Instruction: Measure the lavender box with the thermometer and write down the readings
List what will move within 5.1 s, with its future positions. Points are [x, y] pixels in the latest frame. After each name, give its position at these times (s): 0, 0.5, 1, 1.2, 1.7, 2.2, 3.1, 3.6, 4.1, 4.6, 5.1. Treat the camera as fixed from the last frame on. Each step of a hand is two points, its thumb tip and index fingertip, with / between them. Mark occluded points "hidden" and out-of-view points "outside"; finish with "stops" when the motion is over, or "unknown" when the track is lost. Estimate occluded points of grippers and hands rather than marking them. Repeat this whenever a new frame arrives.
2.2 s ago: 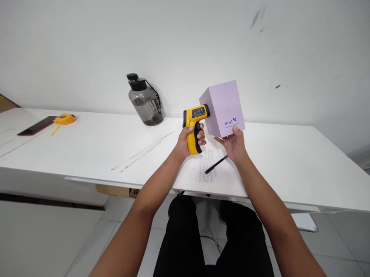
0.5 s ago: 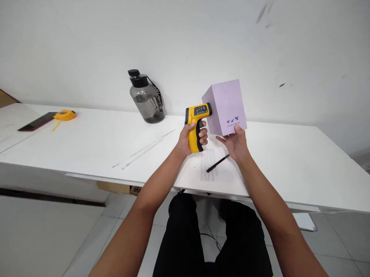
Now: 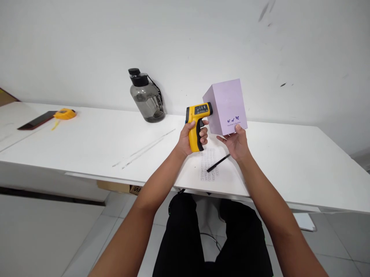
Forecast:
yellow infrared thermometer: [196, 122] [197, 121] [197, 120] [197, 120] [197, 120] [197, 120] [197, 121] [195, 125] [194, 128] [190, 134] [190, 134]
lavender box: [225, 107] [227, 107] [228, 107] [228, 107] [228, 107] [228, 107] [227, 107] [234, 113] [232, 124] [234, 127] [234, 127]
black pen: [219, 162] [219, 162] [219, 162] [219, 162] [219, 162] [219, 162] [219, 162] [219, 162] [219, 162] [219, 162] [211, 170]
right hand: [237, 123]/[230, 120] [236, 124]/[232, 122] [237, 123]/[233, 120] [238, 123]/[233, 120] [237, 123]/[232, 121] [236, 123]/[232, 121] [235, 123]/[233, 120] [234, 125]/[250, 115] [224, 132]/[235, 122] [231, 158]/[222, 156] [223, 174]/[217, 168]

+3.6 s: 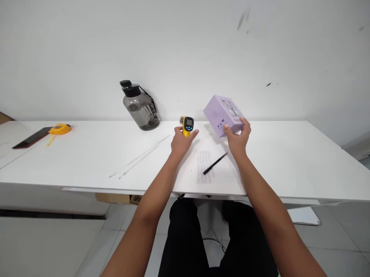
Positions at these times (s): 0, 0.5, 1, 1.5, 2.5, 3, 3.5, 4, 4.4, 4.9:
yellow infrared thermometer: [188, 129] [188, 132] [184, 138] stops
lavender box: [223, 115] [224, 126] stops
black pen: [215, 163] [215, 163] [215, 163] [208, 172] [221, 159] [229, 167] stops
right hand: [225, 127]/[240, 115] [217, 134]/[228, 123] [226, 159]/[218, 157] [219, 175]/[213, 170] [218, 161]/[216, 157] [217, 162]/[215, 174] [214, 168]/[214, 178] stops

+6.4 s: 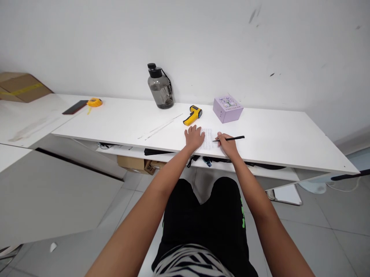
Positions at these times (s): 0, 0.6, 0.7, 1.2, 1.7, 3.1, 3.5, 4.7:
black pen: [229, 138] [228, 139] [228, 139] [229, 139] [229, 140] [215, 131] [217, 128] [217, 128]
right hand: [218, 132]/[216, 141] [218, 131]/[215, 139] [218, 131]/[216, 139] [219, 130]/[216, 138] [218, 132]/[215, 137] [222, 136]/[224, 131] [223, 135]/[225, 130] [217, 117]/[240, 107]

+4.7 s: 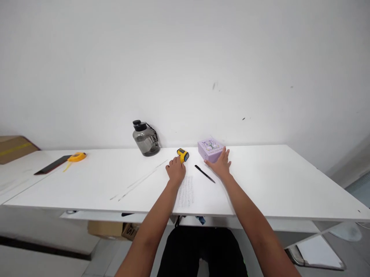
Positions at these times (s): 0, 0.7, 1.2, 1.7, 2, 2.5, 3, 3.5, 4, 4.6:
yellow infrared thermometer: [182, 157] [175, 151] [173, 151] [185, 160] stops
lavender box: [210, 150] [215, 146] [215, 140] [207, 141] [203, 144] [202, 146] stops
left hand: [182, 163]/[179, 156] [177, 156]/[174, 152] [171, 153]/[177, 152] [186, 160]/[191, 157] [187, 161]/[191, 158] [188, 161]/[192, 159] stops
right hand: [205, 161]/[226, 147] [219, 149]/[231, 148] [230, 146]/[222, 149] [223, 149]/[216, 147] [216, 152]/[212, 151] [213, 153]/[213, 155] stops

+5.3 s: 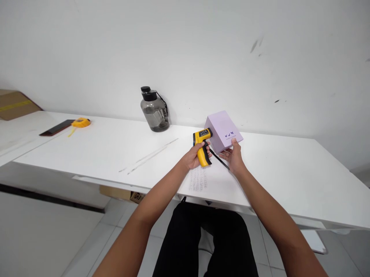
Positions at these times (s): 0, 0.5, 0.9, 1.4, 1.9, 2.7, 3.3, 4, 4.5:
yellow infrared thermometer: [202, 145] [202, 144] [200, 144] [199, 143] [193, 138] [187, 142] [183, 145] stops
lavender box: [223, 131] [223, 131] [223, 133] [223, 131] [222, 130] [229, 134] [230, 137] stops
black pen: [220, 159] [220, 159] [220, 159] [220, 159] [220, 159] [220, 159] [214, 150] [225, 181] [217, 173]
left hand: [205, 142]/[208, 144] [206, 142]/[209, 143] [206, 143]/[208, 142] [205, 143]/[206, 141] [199, 145]/[192, 139] [197, 146]/[185, 142] [197, 175]/[197, 163] [191, 172]/[196, 169] [192, 172]/[196, 167]
right hand: [233, 137]/[228, 140] [233, 138]/[228, 141] [233, 138]/[228, 141] [232, 138]/[229, 141] [229, 140]/[238, 135] [222, 146]/[229, 133] [215, 149]/[213, 146] [209, 167]/[204, 178] [201, 173]/[208, 184]

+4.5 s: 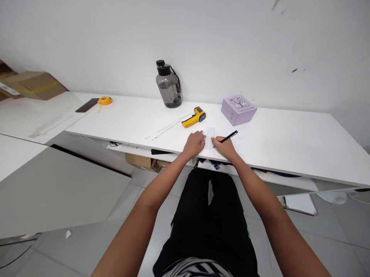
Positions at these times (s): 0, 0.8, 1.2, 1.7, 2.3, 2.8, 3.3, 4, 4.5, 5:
black pen: [225, 138] [227, 138] [226, 138] [226, 137] [226, 136] [233, 136] [223, 138] [213, 135] stops
left hand: [204, 140]/[206, 137] [204, 140]/[206, 137] [204, 139]/[206, 137] [204, 139]/[206, 137] [204, 139]/[204, 131] [194, 133]/[191, 125] [200, 137]/[192, 126] [200, 137]/[195, 129] [200, 137]/[194, 126] [200, 138]/[196, 128]
right hand: [212, 139]/[217, 147] [214, 139]/[218, 147] [214, 138]/[217, 146] [214, 138]/[218, 146] [215, 137]/[221, 145] [220, 130]/[216, 140] [216, 136]/[214, 133] [218, 134]/[224, 123] [219, 133]/[229, 123] [221, 132]/[219, 129]

